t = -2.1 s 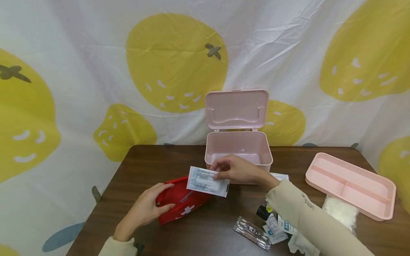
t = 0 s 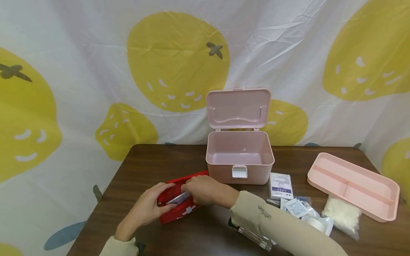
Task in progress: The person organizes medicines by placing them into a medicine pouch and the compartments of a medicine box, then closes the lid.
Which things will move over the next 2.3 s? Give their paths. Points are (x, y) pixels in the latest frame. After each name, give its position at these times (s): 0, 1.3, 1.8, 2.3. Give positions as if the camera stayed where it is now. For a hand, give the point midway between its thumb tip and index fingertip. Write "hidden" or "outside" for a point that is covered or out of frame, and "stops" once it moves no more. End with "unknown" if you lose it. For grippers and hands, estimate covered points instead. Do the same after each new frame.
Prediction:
long white dressing packet: (180, 198) (188, 196) (192, 191) (192, 191)
right hand: (193, 192) (195, 190) (211, 182) (228, 188)

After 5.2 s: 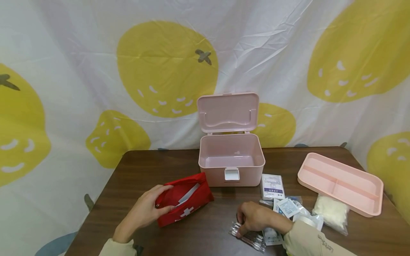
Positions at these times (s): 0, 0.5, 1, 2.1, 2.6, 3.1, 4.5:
clear pack of iodine swabs: (248, 237) (246, 235) (246, 236) (240, 202) (227, 192) (208, 182) (177, 190)
right hand: (240, 225) (237, 221) (237, 224) (231, 194) (219, 184) (202, 175) (181, 187)

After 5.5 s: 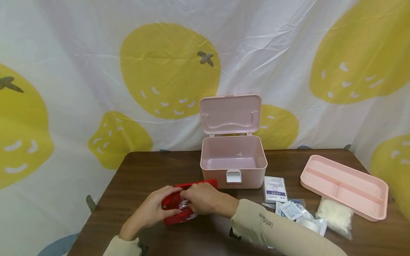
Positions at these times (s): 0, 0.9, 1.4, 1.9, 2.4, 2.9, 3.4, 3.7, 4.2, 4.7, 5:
red first aid pouch: (182, 204) (199, 202) (201, 201) (204, 201) (213, 201) stops
clear pack of iodine swabs: (184, 205) (202, 205) (205, 204) (209, 205) (213, 202) stops
small square wipe sachet: (291, 210) (291, 210) (291, 210) (291, 210) (291, 210) (291, 210) (291, 210) (292, 211) (294, 208) (282, 203) (269, 200)
left hand: (186, 196) (204, 195) (207, 194) stops
right hand: (190, 200) (210, 202) (211, 200) (213, 196) (236, 191) (265, 193) (284, 197) (284, 199) (287, 198) (280, 194) (268, 191)

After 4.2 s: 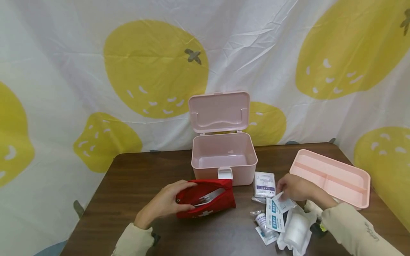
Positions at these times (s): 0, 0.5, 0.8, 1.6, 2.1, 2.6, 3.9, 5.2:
small square wipe sachet: (284, 202) (272, 197) (259, 195) (212, 185) (203, 189) (202, 193) hidden hidden
right hand: (277, 193) (271, 189) (259, 187) (216, 179) (207, 183) (206, 187) (219, 184) (259, 197)

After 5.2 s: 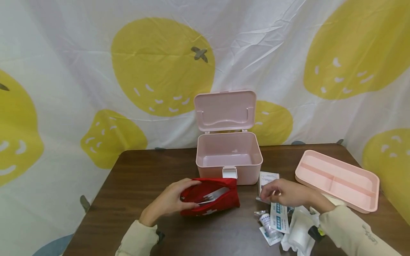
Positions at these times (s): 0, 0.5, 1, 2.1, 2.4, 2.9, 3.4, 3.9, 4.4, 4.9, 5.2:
white and teal twin alcohol pad packet: (279, 216) (280, 218) (281, 219) (272, 193) (267, 189) (252, 178) (224, 178) (208, 183) (203, 190) (203, 197) (204, 201)
right hand: (264, 197) (267, 203) (273, 207) (269, 183) (264, 178) (253, 170) (228, 168) (211, 175) (210, 183) (209, 190) (211, 195)

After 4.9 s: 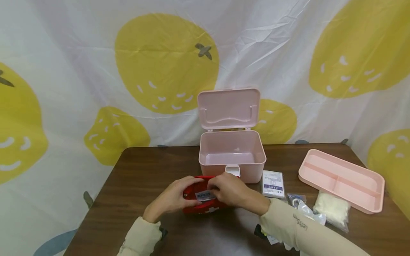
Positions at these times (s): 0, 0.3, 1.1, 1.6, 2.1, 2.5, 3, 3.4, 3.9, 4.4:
white and teal twin alcohol pad packet: (206, 196) (206, 200) (207, 199) (214, 194) hidden hidden hidden hidden hidden hidden
right hand: (212, 189) (213, 193) (213, 192) (221, 188) (242, 183) (258, 180) (277, 180) (284, 186) (291, 190) (290, 192)

